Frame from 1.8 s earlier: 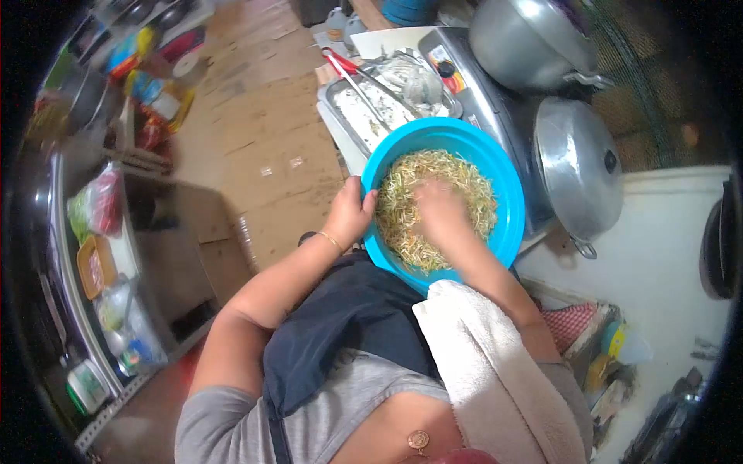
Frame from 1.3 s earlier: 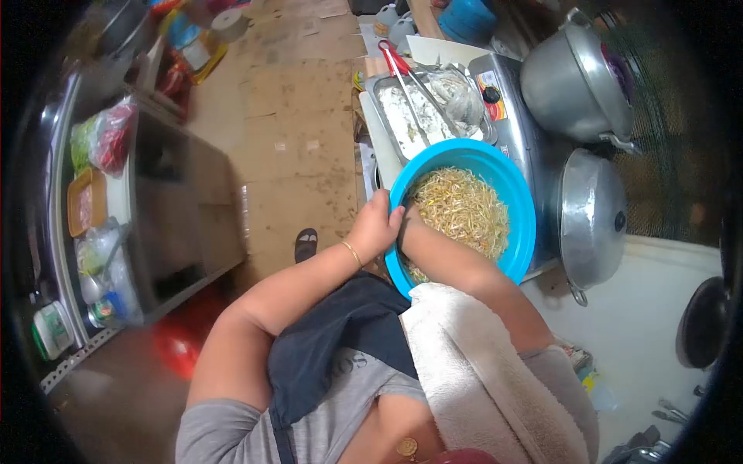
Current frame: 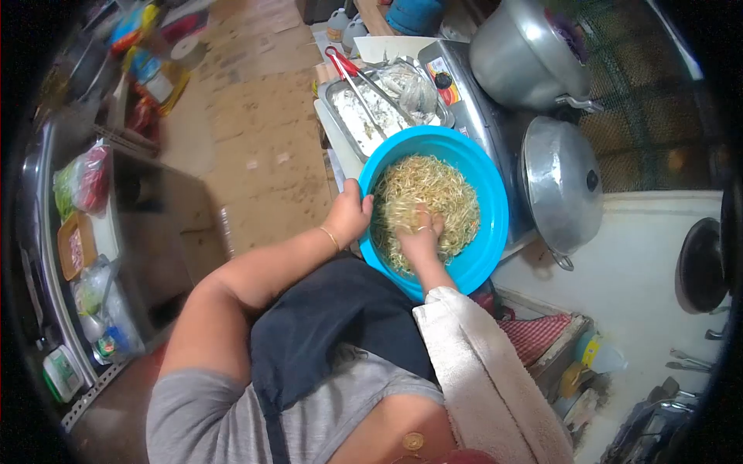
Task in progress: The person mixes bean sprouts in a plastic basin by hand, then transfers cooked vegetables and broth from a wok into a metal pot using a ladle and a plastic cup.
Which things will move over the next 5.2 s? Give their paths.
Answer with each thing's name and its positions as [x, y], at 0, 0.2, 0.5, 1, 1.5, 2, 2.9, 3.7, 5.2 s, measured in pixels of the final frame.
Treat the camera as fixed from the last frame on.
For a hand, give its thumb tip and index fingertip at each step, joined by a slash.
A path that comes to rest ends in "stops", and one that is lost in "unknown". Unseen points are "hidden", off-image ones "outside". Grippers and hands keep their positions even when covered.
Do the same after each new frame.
blue plastic basin: [433, 212] [433, 206] [429, 197] [429, 205] [433, 203] [435, 199] [434, 209] [435, 206] [440, 203]
pile of bean sprouts: [426, 209] [422, 210] [416, 213] [415, 220] [421, 213] [413, 210] [418, 208] [424, 195] [432, 204]
right hand: [400, 232]/[420, 207] [411, 203]/[424, 178] [386, 187]/[395, 177] [429, 229]/[430, 197] [414, 211]/[424, 172] [450, 198]/[433, 201] [464, 207]/[462, 199] [455, 212]/[448, 203] [381, 225]/[384, 221]

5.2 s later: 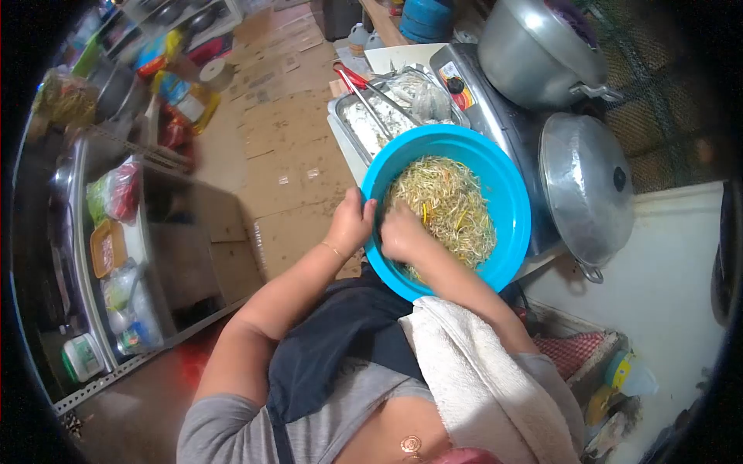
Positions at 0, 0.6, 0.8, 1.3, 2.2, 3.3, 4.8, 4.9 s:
blue plastic basin: [446, 212] [449, 214] [449, 214] [431, 206] [416, 185] [437, 202] [453, 209] [457, 211]
pile of bean sprouts: [441, 213] [436, 227] [436, 227] [446, 233] [441, 219] stops
small yellow vegetable scrap: [425, 212] [606, 211] [647, 234] hidden hidden hidden hidden hidden
left hand: [373, 201]/[360, 201] [375, 201]/[362, 201] [375, 202]/[363, 200] [371, 198]/[361, 195] [388, 225]/[370, 210] [402, 303]/[393, 281] [391, 248]/[372, 220] [395, 247]/[378, 213]
right hand: [388, 236]/[393, 233] [588, 223]/[599, 226] [615, 240]/[622, 248] [433, 279]/[450, 251] outside [583, 460]/outside [554, 372]/[572, 373] [548, 363]/[567, 364]

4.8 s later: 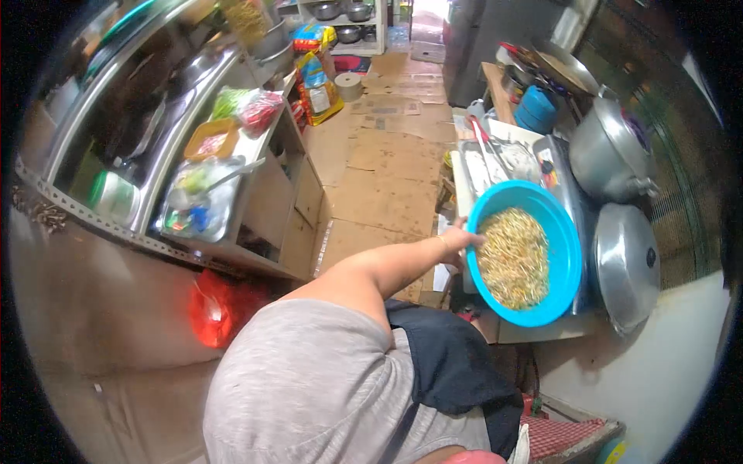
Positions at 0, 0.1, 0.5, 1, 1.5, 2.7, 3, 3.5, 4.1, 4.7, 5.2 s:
blue plastic basin: [524, 252] [526, 255] [529, 255] [503, 241] [375, 148] [202, 123] stops
domed metal wok lid with black knob: [627, 266] [627, 266] [627, 266] [627, 266] [627, 266] [627, 266] [627, 266] [622, 259] [650, 275] outside outside
left hand: [486, 243]/[472, 227] [486, 247]/[474, 227] [423, 238]/[415, 242] [360, 242]/[361, 247] [264, 164]/[276, 145] [150, 155]/[143, 155] [254, 95]/[250, 84] [371, 202]/[371, 190] [350, 229]/[346, 222] [399, 209]/[400, 201] [426, 223]/[427, 215]
right hand: [575, 406]/[590, 413] [573, 393]/[588, 400] [526, 306]/[523, 306] [496, 304]/[502, 300] [379, 209]/[381, 203] [333, 163]/[336, 159] [486, 183]/[497, 171] [648, 247]/[656, 258] [677, 271]/[682, 284] outside [600, 385]/[601, 391]

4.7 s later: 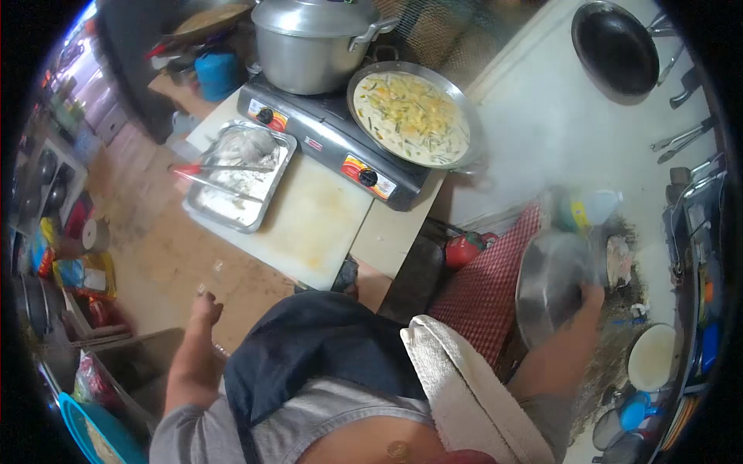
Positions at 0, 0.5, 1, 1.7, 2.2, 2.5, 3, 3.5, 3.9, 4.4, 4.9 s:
domed metal wok lid with black knob: [557, 290] [550, 313] stops
stainless steel bowl: hidden hidden hidden hidden hidden hidden hidden hidden [97, 290] [255, 226] [320, 218]
left hand: [219, 307]/[212, 299] [243, 298]/[235, 289] [235, 378]/[229, 376] [225, 412]/[229, 413] [257, 417]/[262, 417] [255, 368]/[262, 369] [249, 392]/[256, 391] [168, 435]/[162, 427] [140, 453]/[138, 449] outside/[143, 456] [177, 436]/[170, 433]
right hand: [581, 280]/[592, 280] [507, 229]/[512, 229] [360, 174]/[364, 181] [76, 328]/[77, 325] unknown

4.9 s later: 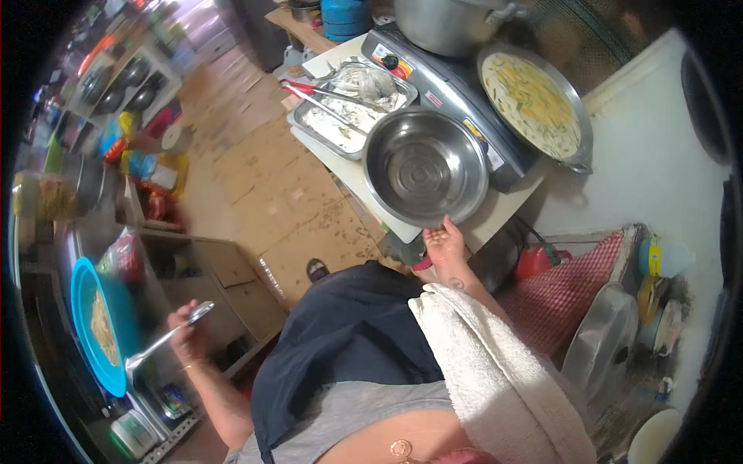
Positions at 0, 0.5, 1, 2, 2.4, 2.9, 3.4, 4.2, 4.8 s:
long metal ladle: [166, 338] [291, 184] [405, 208] [433, 180] [433, 180] [433, 180] [433, 180] [400, 155] [566, 126]
blue plastic cup with handle: outside outside outside hidden [614, 417] [507, 151] [599, 184] [596, 211] [635, 166]
left hand: [190, 329]/[183, 324] [316, 262]/[322, 258] [422, 233]/[425, 243] [477, 336]/[471, 327] [538, 326]/[536, 311] [467, 206]/[454, 194] [477, 217]/[478, 195] [426, 203]/[420, 171] [554, 128]/[562, 121]
right hand: [443, 220]/[439, 225] [433, 291]/[435, 290] [582, 442]/[585, 444] outside [622, 421]/[626, 422] [532, 222]/[532, 221] [563, 202]/[555, 201] [568, 230]/[561, 228] [619, 196]/[614, 192]

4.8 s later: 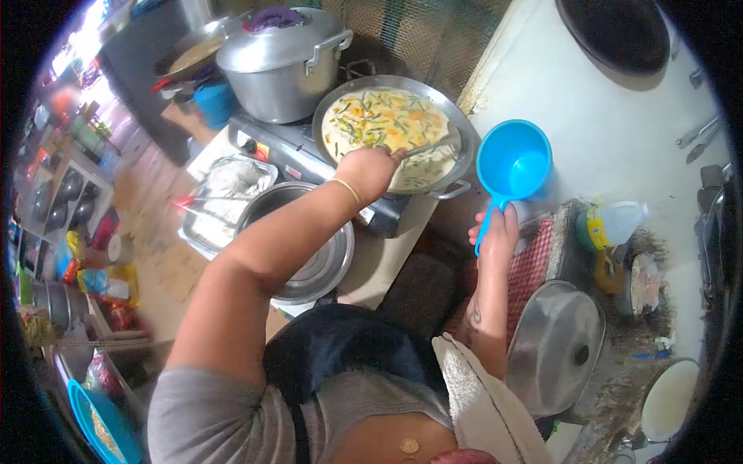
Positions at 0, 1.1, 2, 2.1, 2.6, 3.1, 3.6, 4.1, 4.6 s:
long metal ladle: [420, 150] [328, 127] [389, 137] [393, 133] [369, 132] [241, 213] [237, 287] [242, 294] [255, 291]
blue plastic cup with handle: [513, 161] [422, 123] [408, 115] [415, 123] [406, 132] [222, 274] [252, 276] [243, 243] [250, 249]
left hand: [383, 170]/[397, 155] [315, 161]/[310, 141] [388, 182]/[378, 162] [385, 182]/[377, 154] [334, 203]/[337, 162] [208, 321]/[199, 283] [216, 348]/[212, 324] [211, 346]/[215, 322] [223, 342]/[228, 321]
right hand: [497, 209]/[491, 205] [415, 150]/[416, 153] [414, 130]/[410, 130] [418, 128]/[416, 131] [418, 135]/[416, 138] [311, 234]/[315, 244] [300, 277]/[304, 273] [318, 256]/[322, 249] [331, 272]/[328, 265]

